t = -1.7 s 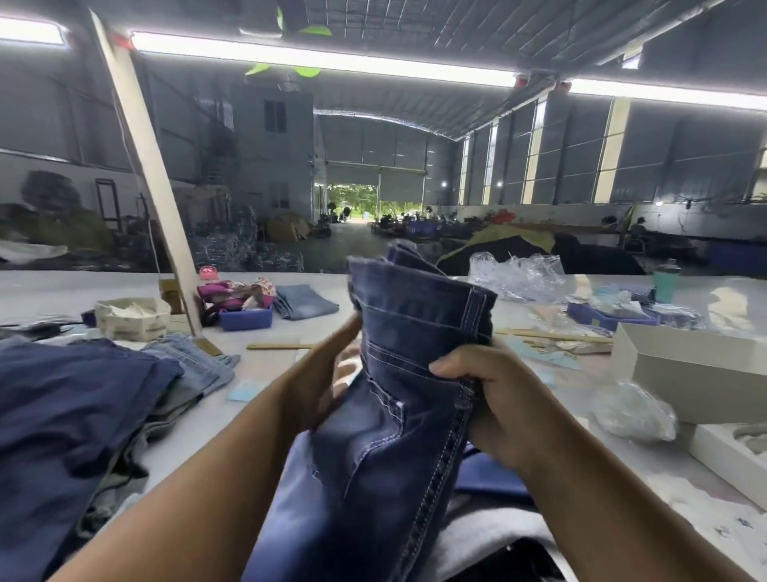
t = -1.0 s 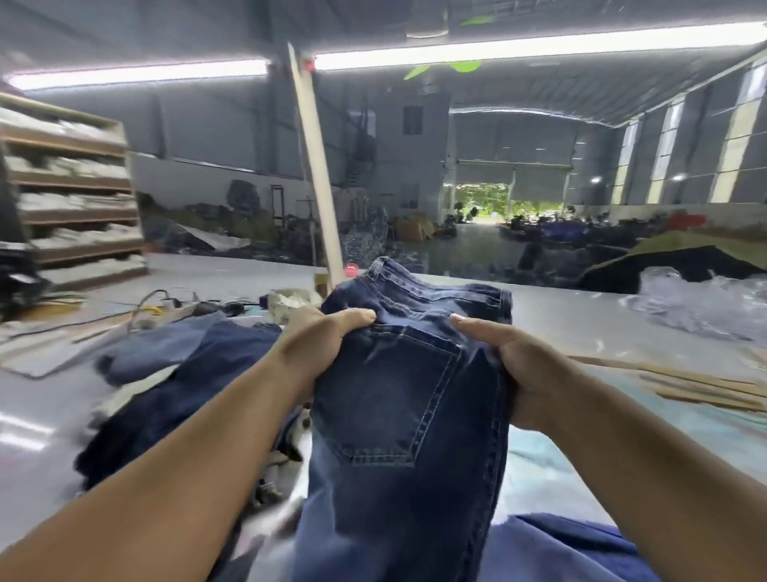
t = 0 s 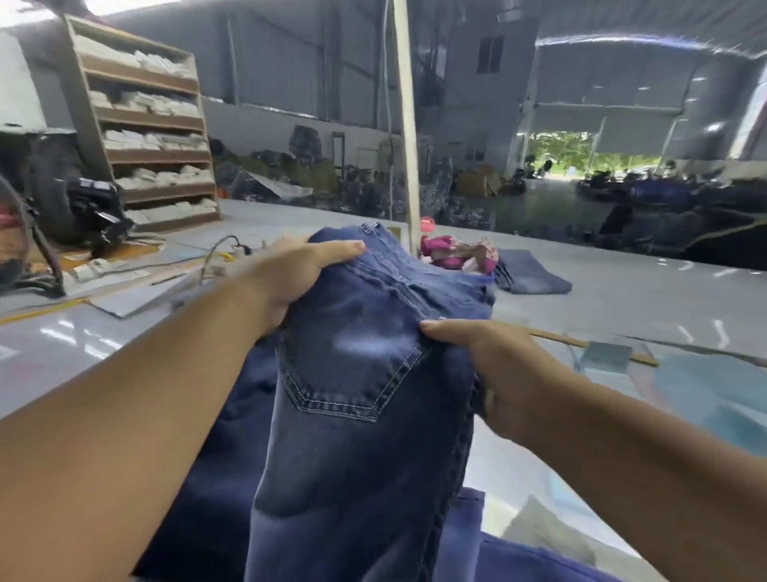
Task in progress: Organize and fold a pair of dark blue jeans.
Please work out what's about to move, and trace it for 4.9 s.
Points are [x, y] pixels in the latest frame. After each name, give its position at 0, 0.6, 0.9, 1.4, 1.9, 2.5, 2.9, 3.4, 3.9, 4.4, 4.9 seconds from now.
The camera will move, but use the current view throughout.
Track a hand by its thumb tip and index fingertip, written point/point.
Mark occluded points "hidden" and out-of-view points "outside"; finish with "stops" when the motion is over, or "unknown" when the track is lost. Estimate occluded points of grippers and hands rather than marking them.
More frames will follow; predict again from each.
dark blue jeans: [366, 408] outside outside [717, 530] [479, 409] [373, 405] [361, 419] [358, 421] [363, 427] [373, 430] [394, 426]
left hand: [370, 250]/[365, 271] outside outside [742, 346]/[732, 356] [505, 228]/[531, 241] [360, 210]/[386, 227] [356, 215]/[375, 223] [313, 227]/[327, 288] [365, 309]/[384, 269] [340, 293]/[370, 272] [323, 306]/[377, 280]
right hand: [409, 331]/[418, 330] outside outside outside [600, 325]/[534, 341] [453, 336]/[391, 322] [457, 353]/[425, 340] [443, 362]/[410, 343] [464, 338]/[437, 329] [534, 274]/[412, 314] [490, 279]/[441, 283]

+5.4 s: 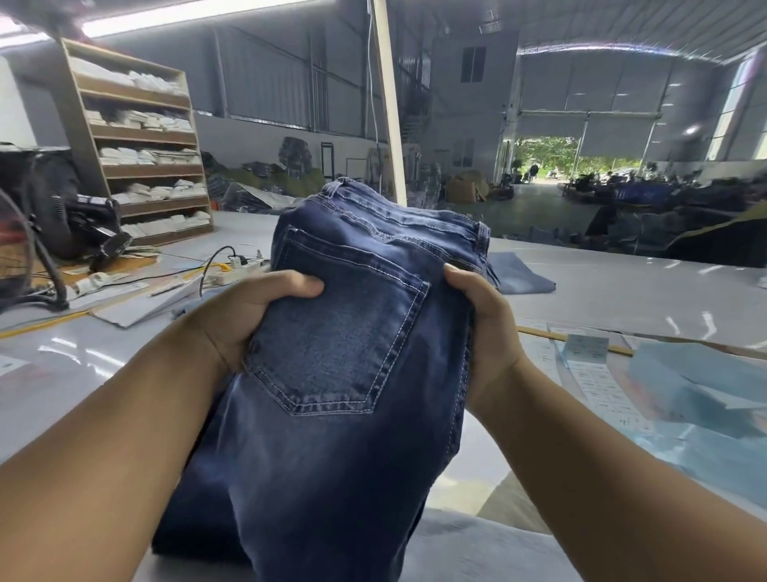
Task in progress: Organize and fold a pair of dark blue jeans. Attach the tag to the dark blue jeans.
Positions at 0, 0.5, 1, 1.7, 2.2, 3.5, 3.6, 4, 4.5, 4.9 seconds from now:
dark blue jeans: [348, 396] [299, 397] [261, 394] [298, 384] [282, 381] [491, 410] stops
left hand: [324, 293]/[342, 291] [264, 315]/[290, 295] [267, 259]/[273, 279] [283, 340]/[255, 322] [321, 379]/[295, 342] outside outside outside outside outside
right hand: [438, 273]/[406, 282] [374, 276]/[361, 284] [310, 366]/[303, 336] [322, 367]/[339, 317] [325, 394]/[366, 370] outside outside outside outside outside

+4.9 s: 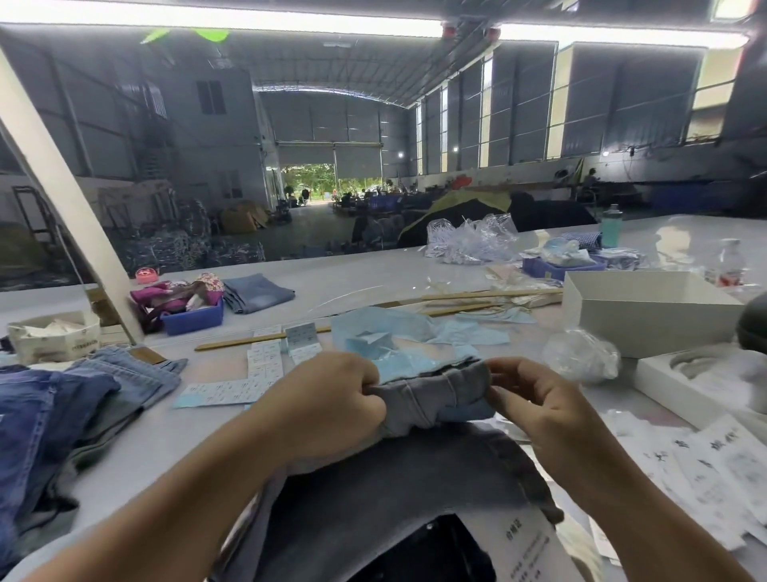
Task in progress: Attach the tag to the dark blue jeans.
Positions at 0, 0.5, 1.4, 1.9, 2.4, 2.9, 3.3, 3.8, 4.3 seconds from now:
light blue jeans: [330, 450] [373, 458] [333, 463] stops
left hand: [366, 398]/[352, 404] [497, 382]/[444, 391] [505, 407]/[514, 415] [483, 387]/[489, 403] [484, 388]/[492, 402] [490, 397]/[490, 409] [491, 398]/[492, 416] stops
right hand: [485, 391]/[467, 373] [523, 448]/[483, 397] [504, 429]/[505, 407] [518, 407]/[503, 388] [488, 406]/[476, 404] [492, 414]/[490, 420] [492, 413]/[492, 420] [491, 414]/[488, 418] [490, 416]/[483, 421]

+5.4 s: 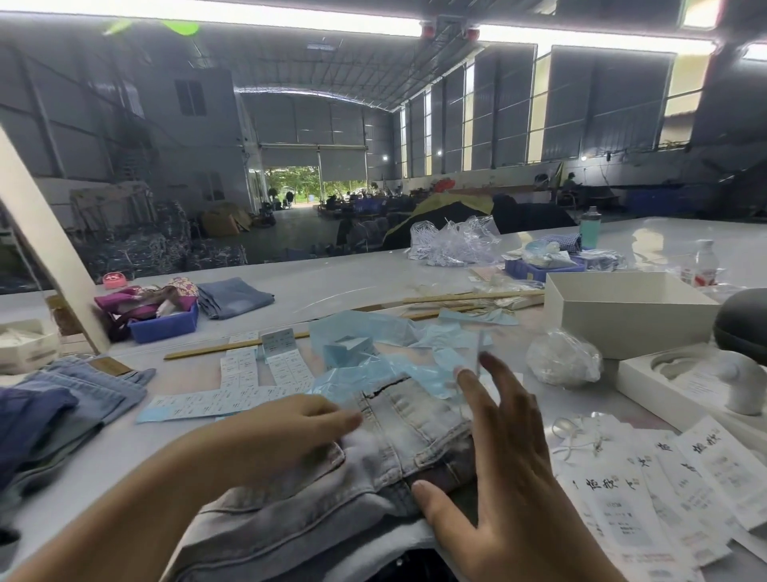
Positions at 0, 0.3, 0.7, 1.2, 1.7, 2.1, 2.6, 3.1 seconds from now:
light blue jeans: [318, 486] [297, 487] [284, 486] [257, 491] [248, 494] [241, 537] [245, 550] [258, 549]
white paper hang tag: [482, 366] [440, 400] [430, 396] [408, 404] [408, 408] [407, 411] [413, 413] [415, 411]
left hand: [371, 407]/[350, 432] [285, 438]/[259, 470] [266, 439]/[220, 466] [244, 437]/[216, 474] [274, 406]/[258, 399] [323, 426]/[336, 421] [326, 425]/[341, 415] [325, 425]/[342, 412]
right hand: [405, 496]/[437, 368] [381, 519]/[364, 408] [391, 499]/[374, 435] [364, 497]/[357, 436] [365, 498]/[368, 445] [368, 502]/[370, 446] [367, 504]/[370, 448] [373, 513]/[386, 442]

